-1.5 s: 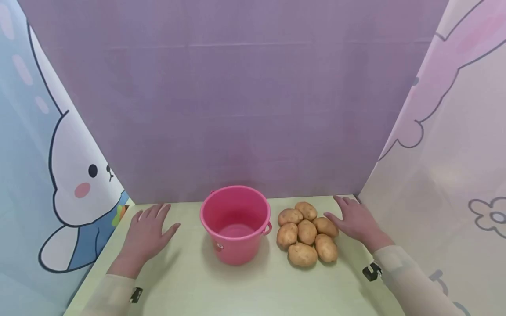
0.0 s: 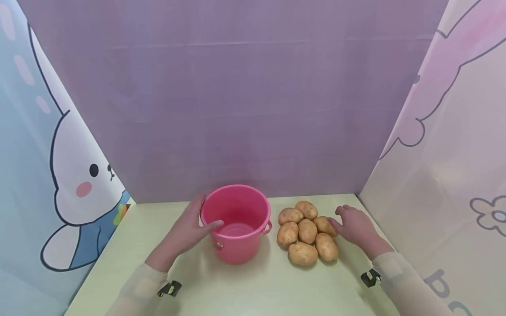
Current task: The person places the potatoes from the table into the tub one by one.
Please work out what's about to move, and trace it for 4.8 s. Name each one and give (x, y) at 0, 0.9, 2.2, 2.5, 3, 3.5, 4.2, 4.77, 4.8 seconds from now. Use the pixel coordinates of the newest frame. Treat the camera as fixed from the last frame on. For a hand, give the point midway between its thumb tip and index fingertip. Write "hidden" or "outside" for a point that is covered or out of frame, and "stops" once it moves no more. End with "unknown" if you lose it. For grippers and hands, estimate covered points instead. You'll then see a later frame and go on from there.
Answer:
oval light brown potato: (327, 248) (327, 248) (327, 248) (325, 244) (324, 244) (325, 245) (326, 234) (313, 220) (313, 219)
right hand: (332, 218) (332, 220) (318, 238) (318, 239) (316, 240) (318, 239) (317, 228) (304, 215) (303, 214)

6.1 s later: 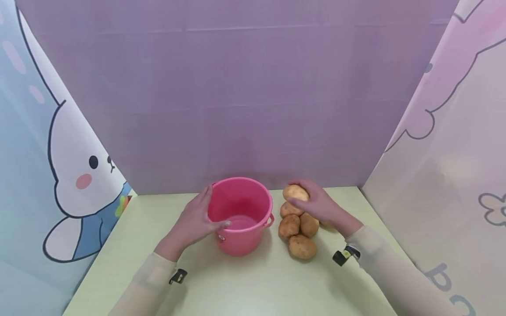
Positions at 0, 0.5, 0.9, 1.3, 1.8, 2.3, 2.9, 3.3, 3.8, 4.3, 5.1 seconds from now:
oval light brown potato: (296, 194) (288, 189) (279, 186) (271, 184) (257, 185) (246, 189) (241, 192) (239, 194) (237, 195) (236, 221) (236, 221)
right hand: (286, 192) (278, 187) (269, 185) (260, 185) (247, 187) (236, 190) (231, 193) (228, 195) (227, 196) (226, 196) (246, 190)

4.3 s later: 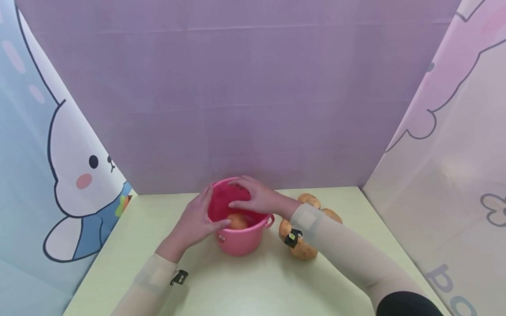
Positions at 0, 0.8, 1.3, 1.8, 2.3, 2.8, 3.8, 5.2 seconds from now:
right hand: (227, 196) (247, 190) (266, 194) (285, 203) (288, 216) (289, 228) (292, 244) (290, 250)

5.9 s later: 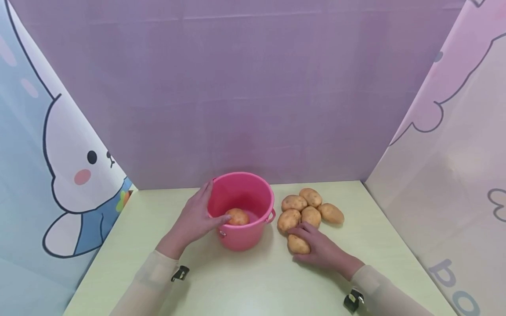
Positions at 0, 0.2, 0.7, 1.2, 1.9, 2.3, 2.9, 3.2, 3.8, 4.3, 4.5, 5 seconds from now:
large light brown potato: (299, 244) (299, 244) (299, 241) (299, 234) (300, 226) (299, 220) (300, 209) (299, 206) (296, 199) (292, 192) (290, 191) (285, 186)
right hand: (288, 246) (289, 245) (289, 242) (288, 235) (289, 226) (288, 220) (288, 210) (287, 208) (285, 201) (281, 195) (278, 192) (272, 188)

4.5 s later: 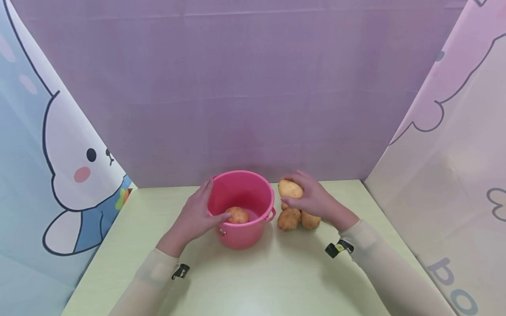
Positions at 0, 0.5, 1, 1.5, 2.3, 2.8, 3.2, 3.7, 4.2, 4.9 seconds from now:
large light brown potato: (290, 190) (285, 185) (276, 184) (266, 182) (255, 179) (248, 180) (246, 181) (244, 181) (243, 181) (231, 215)
right hand: (279, 191) (273, 186) (263, 186) (255, 184) (245, 182) (238, 183) stops

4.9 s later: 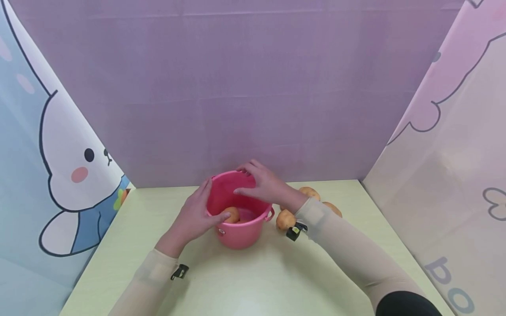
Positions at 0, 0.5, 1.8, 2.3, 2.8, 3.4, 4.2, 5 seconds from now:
right hand: (234, 184) (243, 181) (303, 190) (315, 195) (323, 198) (328, 201) (325, 203) (321, 208)

